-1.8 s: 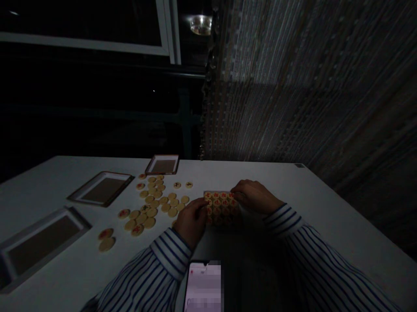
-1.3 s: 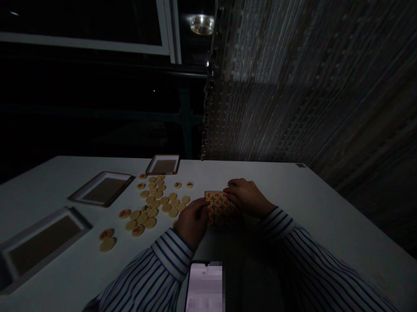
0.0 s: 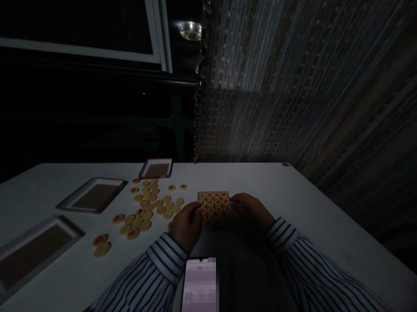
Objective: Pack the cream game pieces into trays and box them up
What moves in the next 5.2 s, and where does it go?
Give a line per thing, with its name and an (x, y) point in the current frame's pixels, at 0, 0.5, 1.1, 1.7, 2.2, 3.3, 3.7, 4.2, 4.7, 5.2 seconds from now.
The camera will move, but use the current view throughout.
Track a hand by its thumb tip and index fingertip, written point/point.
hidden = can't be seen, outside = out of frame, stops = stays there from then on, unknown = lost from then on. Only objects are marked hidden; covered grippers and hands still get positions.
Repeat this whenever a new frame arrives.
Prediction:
left hand: (200, 211)/(202, 204) (200, 212)/(201, 205) (199, 213)/(202, 205) (203, 231)/(203, 207) (201, 227)/(202, 207) (202, 224)/(201, 204) stops
right hand: (234, 205)/(230, 202) (231, 203)/(227, 200) (232, 203)/(228, 199) (233, 225)/(228, 202) (231, 224)/(227, 205) (232, 224)/(230, 201) (233, 225)/(230, 200) (232, 226)/(230, 200) (230, 221)/(229, 201) (232, 220)/(231, 200)

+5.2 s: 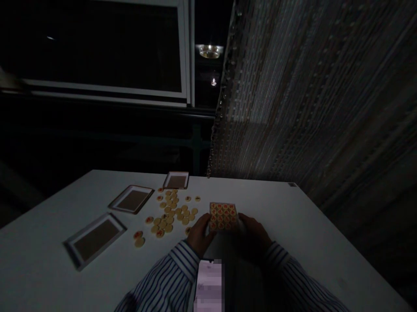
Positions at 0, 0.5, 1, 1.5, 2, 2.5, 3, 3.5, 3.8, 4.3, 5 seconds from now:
small printed Chinese chess box lid: (177, 180) (177, 180) (177, 180) (176, 179) (178, 180) (177, 179) (180, 177) (188, 174) (196, 176) (208, 180) (214, 193)
left hand: (213, 231)/(212, 215) (193, 214)/(193, 203) (161, 187)/(160, 183) (162, 181)/(162, 179) (167, 182)/(169, 181) (168, 180)/(170, 178) (170, 176)/(171, 173) (182, 182)/(181, 172) (186, 182)/(188, 173) (197, 181)/(200, 172) (204, 183)/(206, 175)
right hand: (237, 232)/(237, 215) (231, 209)/(230, 202) (200, 190)/(200, 184) (186, 187)/(187, 182) (184, 187)/(184, 187) (185, 183)/(186, 186) (188, 180)/(190, 181) (200, 177)/(200, 177) (208, 178)/(209, 179) (223, 183)/(220, 180) (231, 187)/(226, 181)

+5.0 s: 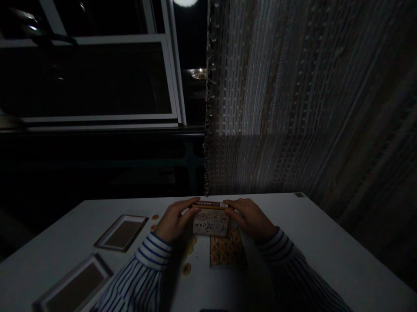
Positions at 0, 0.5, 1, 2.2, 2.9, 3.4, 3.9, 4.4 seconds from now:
small printed Chinese chess box lid: (210, 218) (212, 223) (212, 228) (212, 226) (212, 229) (210, 232) (212, 235) (211, 236)
left hand: (197, 210)/(200, 199) (199, 205)/(203, 201) (206, 212)/(209, 206) (207, 215)/(209, 211) (208, 216)/(214, 213) (203, 213)/(206, 209) (208, 215)/(211, 209) (210, 216)/(213, 206)
right hand: (228, 212)/(223, 204) (229, 211)/(224, 207) (227, 213)/(223, 208) (223, 218)/(218, 208) (220, 218)/(216, 207) (221, 215)/(217, 206) (219, 217)/(212, 210) (218, 220)/(211, 211)

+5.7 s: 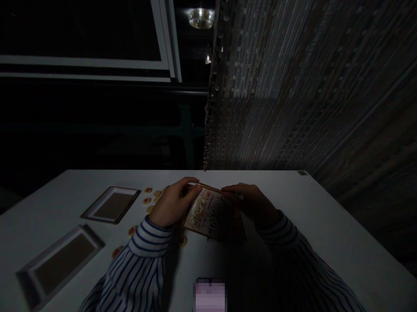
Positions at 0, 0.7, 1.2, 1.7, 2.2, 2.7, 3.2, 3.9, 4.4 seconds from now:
small printed Chinese chess box lid: (210, 212) (213, 210) (212, 197) (215, 200) (215, 214) (213, 221) (209, 209) (205, 193) (215, 182)
left hand: (201, 189)/(200, 182) (206, 200)/(206, 191) (200, 192)/(200, 187) (202, 194)/(202, 190) (208, 198)/(210, 191) (211, 199)/(215, 183) (200, 189)/(201, 177) (193, 179)/(190, 172) (199, 184)/(197, 172)
right hand: (226, 197)/(220, 192) (224, 201)/(218, 192) (230, 189)/(228, 178) (231, 188)/(225, 179) (225, 194)/(219, 186) (221, 196)/(214, 191) (227, 192)/(221, 189) (227, 190)/(224, 176) (235, 180)/(234, 168)

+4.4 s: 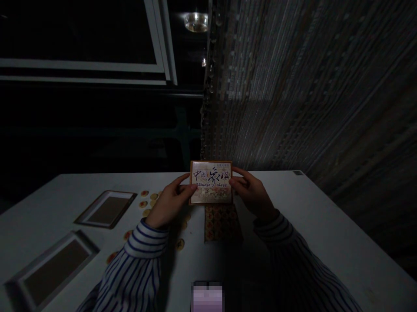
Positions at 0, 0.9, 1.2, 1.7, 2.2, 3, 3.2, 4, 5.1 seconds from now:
small printed Chinese chess box lid: (211, 183) (208, 175) (211, 174) (215, 172) (213, 174) (212, 180) (211, 180) (213, 182) (220, 192)
left hand: (196, 185)/(194, 174) (195, 183)/(196, 179) (195, 183)/(190, 173) (201, 197)/(203, 177) (198, 195)/(202, 180) (194, 193)/(197, 180) (192, 193)/(196, 179) (194, 193)/(196, 178) (198, 186)/(199, 177)
right hand: (231, 181)/(230, 169) (228, 185)/(225, 176) (230, 181)/(227, 176) (233, 178)/(230, 175) (233, 179)/(229, 177) (237, 185)/(233, 175) (233, 193)/(228, 176) (236, 192)/(230, 179) (244, 184)/(237, 176)

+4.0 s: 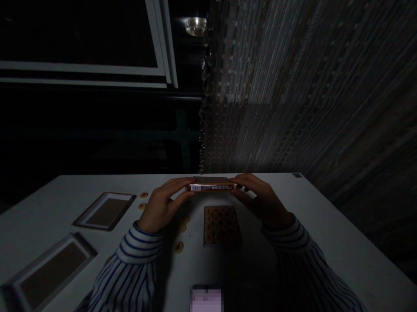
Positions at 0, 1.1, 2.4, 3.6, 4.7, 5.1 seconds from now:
small printed Chinese chess box lid: (212, 184) (219, 194) (221, 192) (221, 195) stops
left hand: (192, 194)/(195, 180) (196, 188)/(198, 179) (204, 186)/(207, 179) (204, 190)/(208, 184) stops
right hand: (235, 194)/(229, 181) (243, 186)/(235, 178) (241, 185)/(235, 178) (238, 188)/(232, 183) stops

